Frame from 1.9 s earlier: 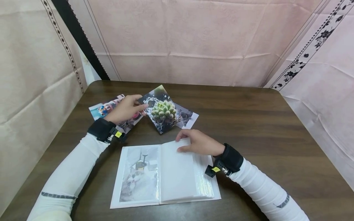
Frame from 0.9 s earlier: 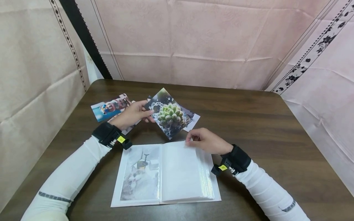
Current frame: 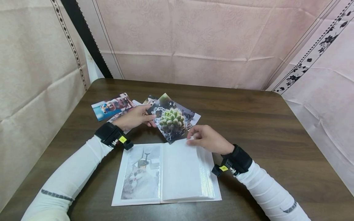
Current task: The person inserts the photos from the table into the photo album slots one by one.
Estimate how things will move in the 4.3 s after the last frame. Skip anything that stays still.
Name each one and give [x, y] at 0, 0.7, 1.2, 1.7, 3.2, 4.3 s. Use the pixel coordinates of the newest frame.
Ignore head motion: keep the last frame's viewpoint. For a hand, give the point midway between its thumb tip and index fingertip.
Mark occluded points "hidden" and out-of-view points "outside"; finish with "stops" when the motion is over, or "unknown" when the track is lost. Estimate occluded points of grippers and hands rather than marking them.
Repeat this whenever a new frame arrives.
succulent plant photo: [169, 118] [168, 121] [169, 123] [171, 125] [174, 129] [176, 138]
left hand: [155, 112] [155, 114] [156, 115] [158, 115] [163, 114] [166, 121]

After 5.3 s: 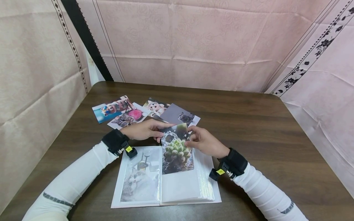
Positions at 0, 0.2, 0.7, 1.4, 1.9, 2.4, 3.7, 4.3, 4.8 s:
succulent plant photo: [176, 149] [177, 151] [178, 156] [178, 163] [179, 168] [174, 167] hidden hidden hidden
left hand: [168, 130] [168, 132] [169, 136] [170, 141] [171, 144] [170, 139] [149, 143] [146, 145] [144, 144]
right hand: [183, 139] [183, 139] [182, 137] [182, 141] [182, 142] [177, 134] [181, 116] [181, 115] [184, 109]

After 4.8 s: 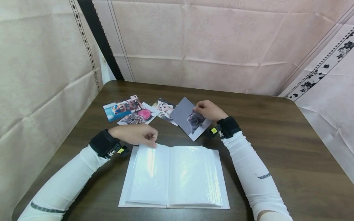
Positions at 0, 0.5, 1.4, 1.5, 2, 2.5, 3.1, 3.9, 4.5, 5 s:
gray cat photo: [190, 119] [189, 119] [177, 119] [177, 118] [170, 117] [164, 118] [159, 122] [156, 124] [156, 127] [157, 129]
left hand: [153, 145] [155, 148] [159, 146] [159, 146] [149, 147] [145, 146] stops
right hand: [194, 111] [193, 111] [186, 114] [185, 114] [181, 116] [174, 118] [170, 122] [168, 126] [167, 126] [166, 112]

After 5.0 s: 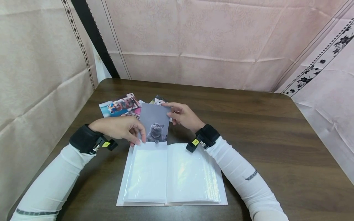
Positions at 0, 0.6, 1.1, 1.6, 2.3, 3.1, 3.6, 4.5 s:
gray cat photo: [154, 128] [154, 132] [154, 135] [153, 138] [152, 145] [151, 151] [150, 154] [149, 161]
left hand: [141, 143] [141, 143] [141, 143] [141, 143] [141, 142] [148, 134] [147, 136] [144, 139]
right hand: [163, 110] [163, 115] [162, 118] [162, 121] [162, 125] [161, 131] [160, 134] [159, 140]

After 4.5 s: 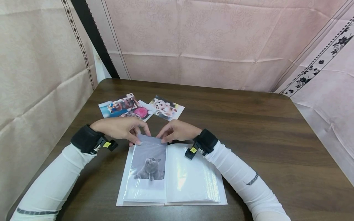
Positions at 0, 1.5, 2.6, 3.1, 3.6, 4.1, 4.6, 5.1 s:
gray cat photo: [149, 161] [147, 171] stops
photo of a hamster in sunglasses: [118, 106] [118, 106] [116, 108] [118, 107] [128, 94] [148, 104] [158, 104] [166, 110]
left hand: [144, 140] [141, 133] [106, 107] [106, 105] [113, 90] [136, 97] [143, 103] [151, 108]
right hand: [159, 140] [176, 150] [186, 148] [188, 148] [192, 147] [191, 146] [190, 146] [190, 144]

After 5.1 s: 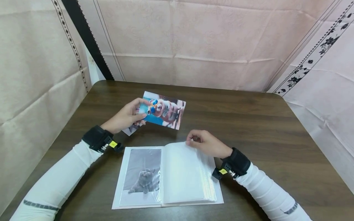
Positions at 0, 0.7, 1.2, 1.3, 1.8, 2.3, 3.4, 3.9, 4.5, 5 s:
photo of a hamster in sunglasses: [161, 110] [167, 120] [167, 120] [168, 121] [170, 125] [169, 126] [170, 126] [172, 127] [175, 127] [175, 129]
left hand: [146, 109] [151, 115] [151, 114] [152, 113] [153, 113] [154, 114] [160, 110] [163, 111] [165, 111] [166, 113]
right hand: [185, 144] [186, 141] [186, 142] [186, 142] [188, 138] stops

